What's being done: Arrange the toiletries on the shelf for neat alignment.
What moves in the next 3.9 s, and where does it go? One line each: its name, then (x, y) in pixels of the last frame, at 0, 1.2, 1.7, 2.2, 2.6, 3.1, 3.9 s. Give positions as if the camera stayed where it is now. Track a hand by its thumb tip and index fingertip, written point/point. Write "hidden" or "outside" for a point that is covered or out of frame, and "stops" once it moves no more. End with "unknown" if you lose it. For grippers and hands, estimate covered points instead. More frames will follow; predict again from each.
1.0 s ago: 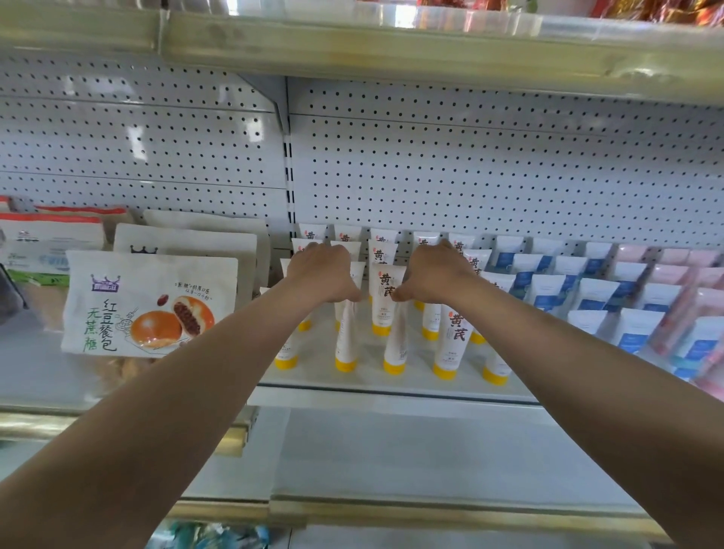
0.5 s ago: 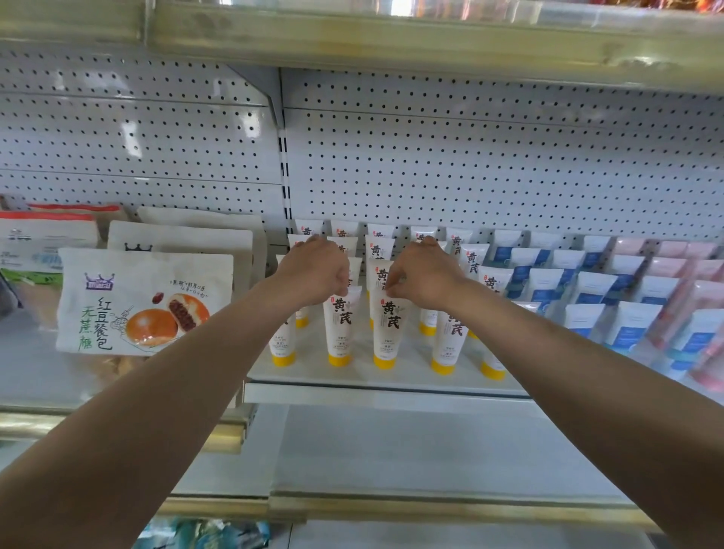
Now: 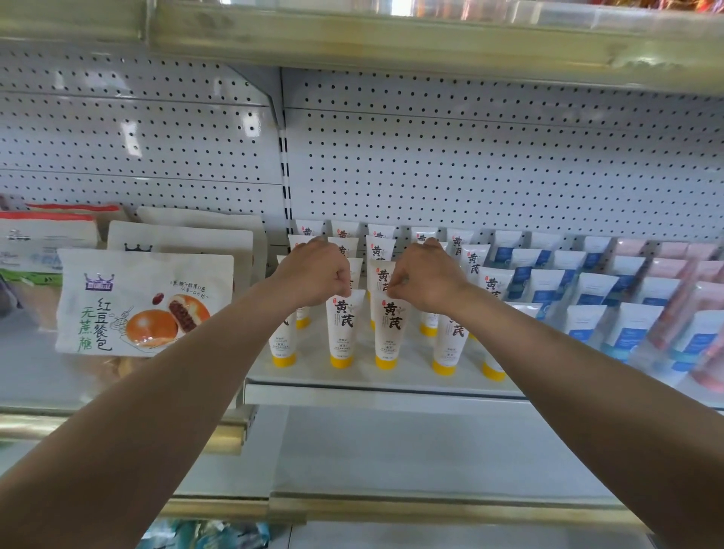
white tube with yellow cap: (343, 327) (341, 328) (339, 328) (358, 325) stops
white tube with yellow cap: (493, 364) (493, 364) (493, 364) (493, 364) (493, 364) (523, 343) (533, 347)
left hand: (350, 288)/(347, 289) (346, 287)/(344, 289) (343, 290)/(341, 291) (375, 282)/(363, 276) (454, 286)/(438, 280) (471, 306)/(462, 297) (472, 300)/(462, 292)
right hand: (387, 286)/(387, 286) (384, 288)/(382, 289) (388, 285)/(385, 288) (400, 269)/(399, 267) (465, 268)/(468, 266) (511, 301)/(506, 298) (508, 301)/(509, 293)

